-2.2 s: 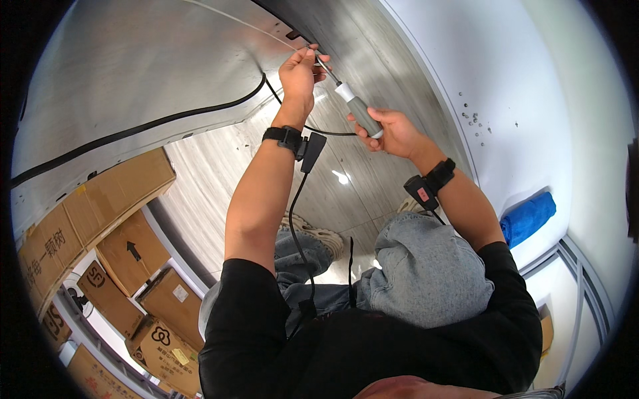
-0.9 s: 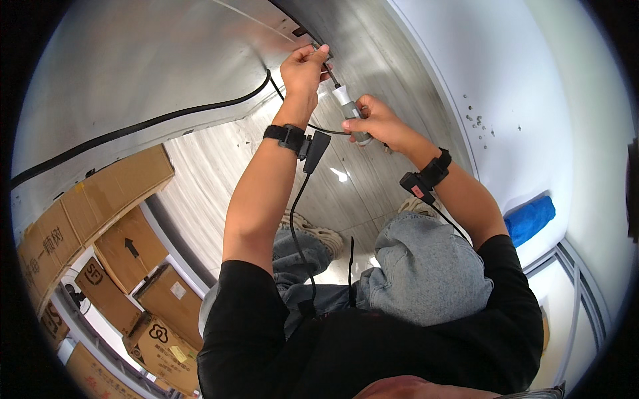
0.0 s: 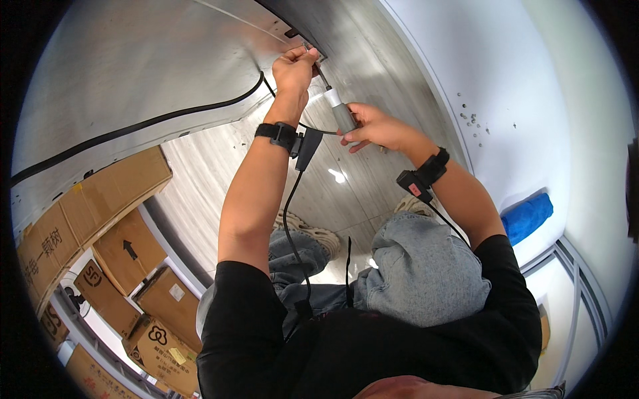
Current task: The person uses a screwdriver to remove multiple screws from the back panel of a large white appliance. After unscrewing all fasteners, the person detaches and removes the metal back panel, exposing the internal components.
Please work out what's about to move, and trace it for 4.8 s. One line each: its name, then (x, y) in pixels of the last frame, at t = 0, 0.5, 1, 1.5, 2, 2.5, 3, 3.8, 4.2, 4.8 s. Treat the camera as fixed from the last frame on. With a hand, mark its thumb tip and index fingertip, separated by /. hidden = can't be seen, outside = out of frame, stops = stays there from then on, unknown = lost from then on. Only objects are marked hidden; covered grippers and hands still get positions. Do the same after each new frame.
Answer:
gray and white screwdriver: (333, 99) (336, 100) (333, 101) (335, 101) (337, 100) (342, 99) (365, 98) (490, 139) (499, 138) (377, 99)
small silver screw: (306, 45) (306, 46) (304, 46) (305, 47) (305, 48) hidden hidden (474, 85) (477, 88) hidden
left hand: (316, 50)/(311, 51) (317, 51)/(311, 51) (316, 52)/(312, 52) (314, 52)/(311, 53) (310, 50)/(310, 52) (308, 46)/(313, 53) (325, 46)/(329, 48) (473, 90)/(473, 83) (474, 99)/(476, 89) (344, 66)/(355, 62)
right hand: (341, 137)/(336, 120) (344, 137)/(338, 118) (339, 142)/(338, 121) (341, 139)/(340, 124) (345, 128)/(341, 119) (343, 127)/(350, 118) (366, 128)/(376, 111) (487, 169)/(489, 156) (495, 165)/(497, 151) (386, 121)/(387, 119)

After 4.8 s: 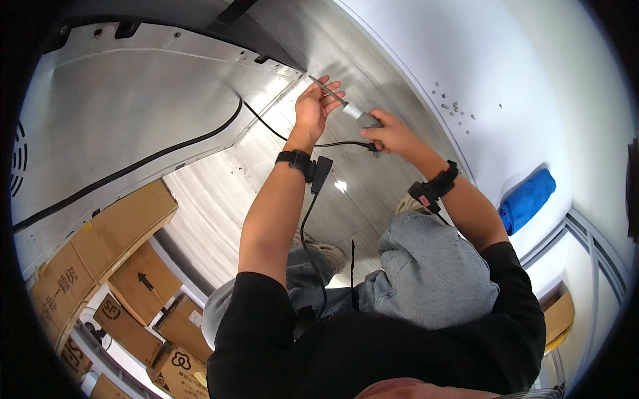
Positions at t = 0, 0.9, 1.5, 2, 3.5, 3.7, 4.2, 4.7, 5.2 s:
gray and white screwdriver: (352, 111) (325, 98) (324, 98) (323, 101) (325, 103) stops
left hand: (317, 84)/(328, 78) (303, 72)/(301, 66) (303, 72)/(302, 67) (305, 72)/(299, 70) stops
right hand: (363, 131)/(367, 128) (333, 106)/(333, 114) (336, 104)/(332, 113) (327, 112)/(331, 112) (334, 128)/(336, 115) (339, 132)/(338, 117) (337, 133)/(337, 115) (339, 126)/(338, 115) (340, 133)/(338, 114)

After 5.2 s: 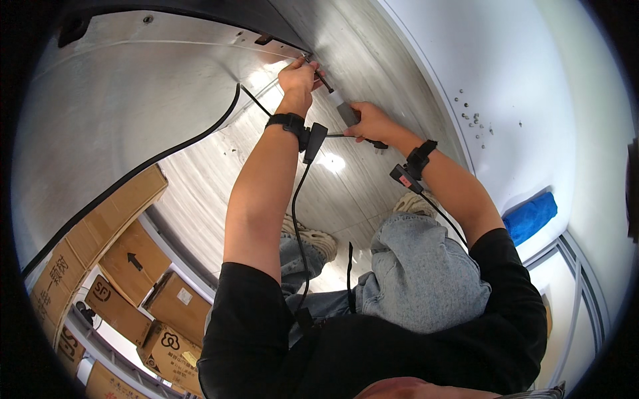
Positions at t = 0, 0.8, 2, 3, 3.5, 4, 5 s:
gray and white screwdriver: (336, 99) (335, 99) (439, 134) (352, 149) (285, 135) (302, 126) (300, 117)
small silver screw: (308, 58) hidden (447, 75) hidden hidden hidden hidden
left hand: (318, 63)/(307, 59) (308, 56)/(310, 59) (445, 79)/(442, 72) (295, 142)/(297, 144) (273, 109)/(280, 104) (276, 92)/(285, 91) (279, 87)/(279, 82)
right hand: (346, 134)/(345, 110) (341, 134)/(349, 112) (438, 169)/(442, 149) (372, 185)/(377, 164) (291, 158)/(300, 155) (304, 150)/(314, 140) (307, 133)/(309, 136)

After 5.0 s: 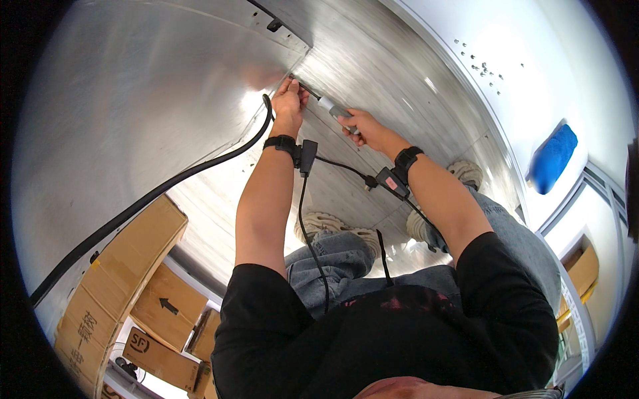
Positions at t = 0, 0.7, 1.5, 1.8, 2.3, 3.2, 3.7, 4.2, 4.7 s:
right hand: (338, 117)/(340, 122) (337, 114)/(334, 121) (343, 128)/(346, 111) (339, 132)/(343, 115) (339, 134)/(345, 111) (335, 143)/(337, 123) (336, 136)/(337, 112) (335, 141)/(338, 122) (335, 137)/(340, 119)

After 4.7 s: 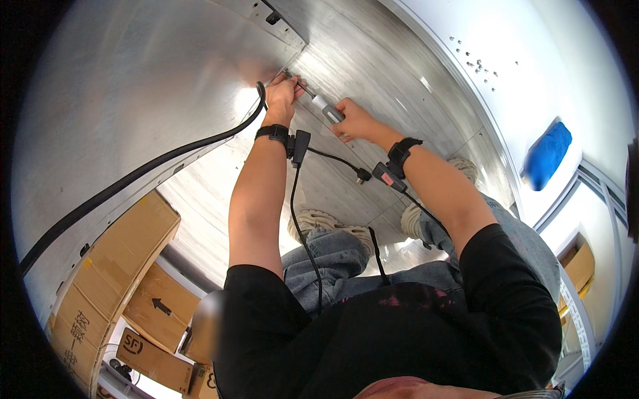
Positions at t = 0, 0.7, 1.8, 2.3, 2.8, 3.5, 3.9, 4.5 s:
gray and white screwdriver: (319, 102) (322, 104) (437, 95) (429, 98) (339, 146) (291, 146) (285, 137) (281, 141)
small silver screw: (287, 73) (288, 75) (476, 34) (473, 40) hidden hidden hidden hidden
left hand: (296, 77)/(287, 73) (287, 74)/(289, 72) (474, 37)/(472, 33) (472, 43)/(469, 38) (333, 102)/(335, 103) (261, 126)/(266, 124) (258, 119)/(262, 114) (257, 120)/(258, 113)
right hand: (331, 128)/(337, 111) (333, 130)/(341, 111) (440, 118)/(445, 107) (433, 122)/(437, 109) (357, 158)/(355, 145) (300, 170)/(308, 155) (296, 157)/(301, 144) (292, 158)/(296, 149)

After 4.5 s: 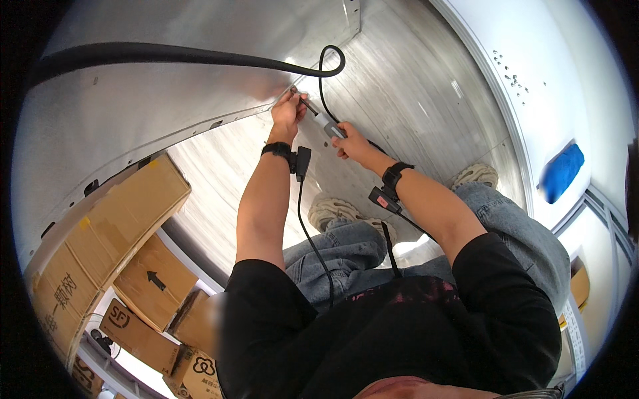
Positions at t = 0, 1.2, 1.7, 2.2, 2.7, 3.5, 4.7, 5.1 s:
left hand: (297, 95)/(298, 89) (306, 89)/(299, 88) stops

